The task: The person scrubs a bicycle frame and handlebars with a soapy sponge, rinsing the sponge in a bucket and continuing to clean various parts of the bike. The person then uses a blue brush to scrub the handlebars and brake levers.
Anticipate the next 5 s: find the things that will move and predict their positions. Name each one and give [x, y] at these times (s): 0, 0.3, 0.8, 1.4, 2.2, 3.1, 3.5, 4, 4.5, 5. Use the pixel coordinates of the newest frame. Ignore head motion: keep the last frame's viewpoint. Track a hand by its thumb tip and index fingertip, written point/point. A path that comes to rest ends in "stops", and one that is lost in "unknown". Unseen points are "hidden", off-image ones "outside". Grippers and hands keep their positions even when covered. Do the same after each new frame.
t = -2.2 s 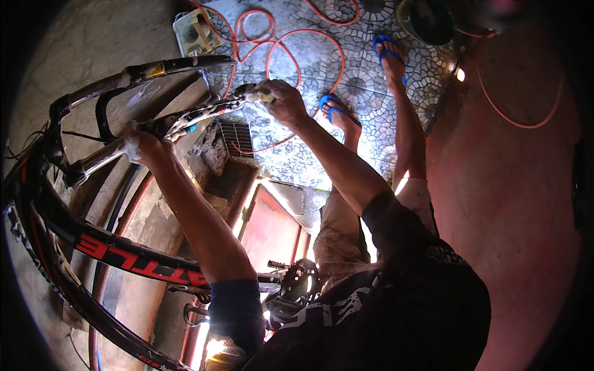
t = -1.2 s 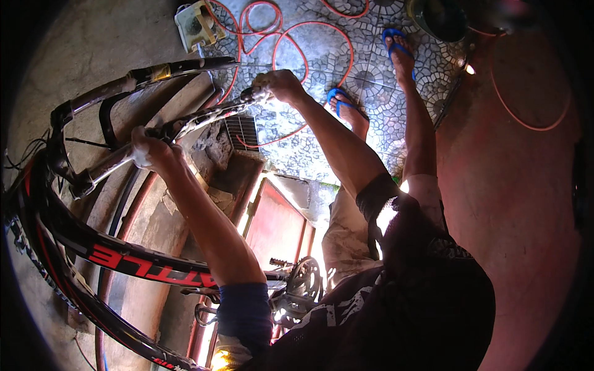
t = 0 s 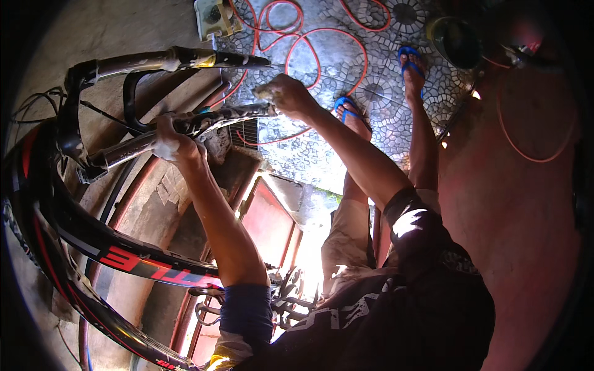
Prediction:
black and red bicycle frame with fork and handlebars: [85, 239] [86, 237] [85, 247] [85, 248] [85, 255] [90, 252] [88, 243] [96, 243] [98, 250] [97, 236]
yellow soapy sponge: [265, 93] [270, 92] [268, 92] [272, 90] [256, 96] [257, 88] [271, 57] [246, 48] [258, 51] [298, 60]
left hand: [157, 121]/[174, 115] [167, 118]/[182, 109] [175, 135]/[179, 110] [168, 116]/[177, 108] [176, 109]/[163, 95] [166, 108]/[173, 97] [182, 123]/[180, 89] [182, 131]/[189, 99] [186, 102]/[185, 94] [182, 105]/[187, 88]
right hand: [274, 96]/[263, 90] [265, 100]/[266, 100] [260, 98]/[260, 100] [267, 94]/[267, 97] [264, 100]/[261, 98] [258, 89]/[253, 85] [264, 58]/[272, 53] [248, 61]/[249, 31] [250, 61]/[252, 37] [301, 69]/[298, 58]

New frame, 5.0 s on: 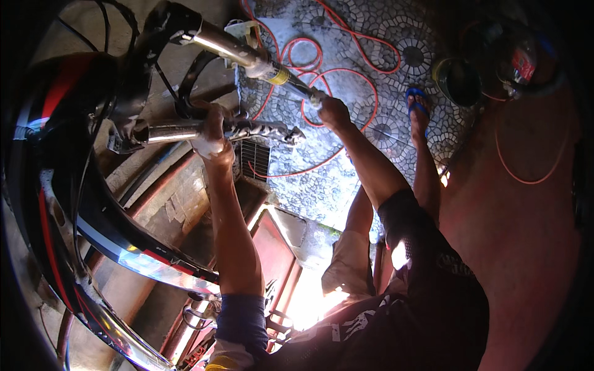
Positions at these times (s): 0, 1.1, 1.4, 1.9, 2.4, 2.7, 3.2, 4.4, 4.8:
black and red bicycle frame with fork and handlebars: [107, 227] [129, 210] [133, 191] [174, 199] [157, 199] [157, 184] [158, 193] [155, 174] [155, 179]
yellow soapy sponge: [316, 99] [316, 76] [335, 73] [334, 83] [313, 110] [302, 111] [312, 83] [311, 85] [279, 110]
left hand: [218, 120]/[221, 107] [228, 101]/[229, 88] [236, 92]/[229, 72] [244, 99]/[241, 99] [237, 104]/[230, 106] [235, 96]/[229, 104] [235, 104]/[230, 104] [233, 101]/[228, 106] [235, 106]/[229, 111]
right hand: [318, 108]/[317, 97] [294, 73]/[292, 81] [335, 63]/[336, 67] [333, 69]/[328, 78] [324, 102]/[323, 101] [304, 104]/[301, 102] [297, 84]/[316, 78] [300, 90]/[318, 73] [280, 113]/[277, 111]

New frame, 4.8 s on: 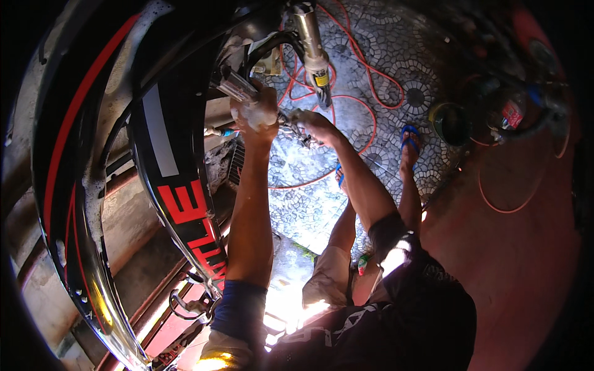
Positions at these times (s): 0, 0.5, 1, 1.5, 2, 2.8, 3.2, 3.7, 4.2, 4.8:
black and red bicycle frame with fork and handlebars: [172, 144] [168, 154] [159, 148] [153, 150] [156, 151] [168, 125] [154, 131] [173, 139] [184, 135] [187, 137]
yellow soapy sponge: [292, 119] [293, 121] [280, 110] [284, 99] [207, 94] [267, 2] [190, 94] [114, 89] [140, 89] [139, 96]
left hand: [272, 98]/[266, 99] [277, 94]/[276, 84] [271, 97]/[266, 93] [259, 101]/[256, 92] [252, 108]/[250, 102] [259, 102]/[258, 98] [250, 106]/[251, 104] [252, 119]/[243, 108] [253, 105]/[243, 97] [257, 110]/[248, 106]
right hand: [293, 121]/[289, 120] [286, 127]/[288, 129] [284, 115]/[276, 104] [289, 107]/[283, 105] [197, 114]/[219, 80] [239, 29]/[248, 12] [191, 103]/[187, 90] [139, 96]/[126, 72] [190, 79]/[157, 70] [182, 95]/[147, 83]

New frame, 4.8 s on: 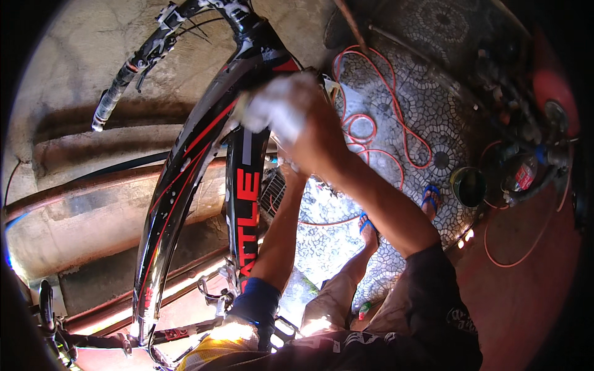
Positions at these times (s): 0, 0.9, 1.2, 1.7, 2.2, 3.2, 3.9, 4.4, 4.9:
black and red bicycle frame with fork and handlebars: [247, 150] [242, 149] [247, 155] [238, 163] [240, 107] [250, 154] [244, 160] [246, 179] [188, 168]
yellow soapy sponge: [247, 108] [326, 59] [299, 80] [257, 97] [187, 128] [285, 95] [314, 75] [321, 83] [414, 136]
left hand: [309, 146]/[302, 140] [301, 149]/[305, 147] [306, 149]/[302, 154] [305, 153]/[298, 152] [306, 160]/[299, 154] [311, 149]/[302, 137] [304, 150]/[301, 148] [300, 160]/[300, 152] [278, 155]/[281, 145]
right hand: [274, 118]/[259, 102] [353, 41]/[328, 46] [300, 82]/[310, 45] [254, 143]/[261, 103] [203, 204]/[174, 161] [284, 118]/[282, 96] [316, 89]/[313, 68] [316, 86]/[317, 85] [427, 123]/[414, 125]

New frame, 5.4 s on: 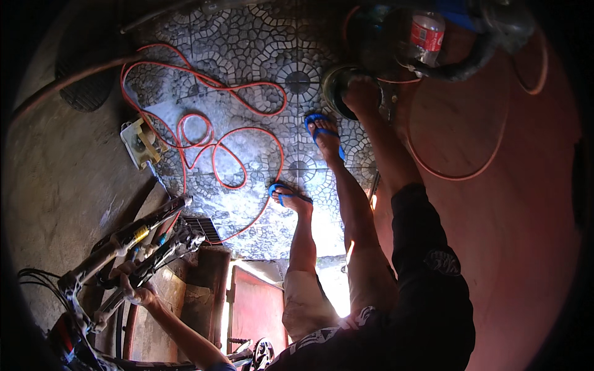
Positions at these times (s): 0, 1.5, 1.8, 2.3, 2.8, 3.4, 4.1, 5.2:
black and red bicycle frame with fork and handlebars: [93, 343] [152, 268] [141, 277] [141, 291] [129, 283] [119, 324] [143, 358] [145, 362]
yellow soapy sponge: hidden [43, 237] [50, 231] [80, 226] [209, 198] [236, 191] hidden hidden
left hand: [134, 297]/[121, 269] [153, 230]/[148, 222] [142, 243]/[145, 240] [143, 242]/[137, 238] [120, 236]/[115, 242] [88, 255]/[105, 259] [148, 313]/[152, 304] [164, 329]/[162, 314]
right hand: [348, 90]/[352, 88] [57, 249]/[49, 224] [44, 233]/[37, 211] [93, 234]/[71, 213] [256, 233]/[183, 135] [274, 218]/[230, 137] [98, 238]/[87, 232] [89, 255]/[86, 248]

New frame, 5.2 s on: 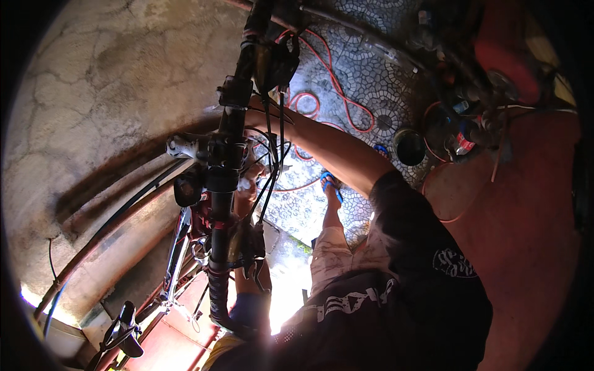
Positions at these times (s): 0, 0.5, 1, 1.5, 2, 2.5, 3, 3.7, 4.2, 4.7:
black and red bicycle frame with fork and handlebars: [200, 213] [214, 200] [221, 191] [228, 187] [229, 184] [197, 237] [200, 241] [199, 238] [193, 236] [188, 229]
yellow soapy sponge: hidden [298, 111] [234, 154] [246, 161] [250, 209] [236, 194] [277, 215] [254, 177] [292, 134] [254, 152]
left hand: [250, 195]/[247, 189] [253, 198]/[250, 191] [248, 166]/[259, 156] [251, 161]/[265, 150] [247, 163]/[263, 152] [273, 282]/[301, 259] [301, 261]/[302, 250] [301, 264]/[304, 249] [291, 283]/[292, 249] [294, 278]/[297, 261]
right hand: [240, 127]/[240, 122] [298, 111]/[294, 110] [251, 173]/[238, 152] [258, 176]/[242, 154] [264, 219]/[241, 201] [254, 207]/[241, 186] [298, 221]/[275, 212] [269, 184]/[250, 164] [293, 138]/[279, 137] [269, 157]/[240, 141]

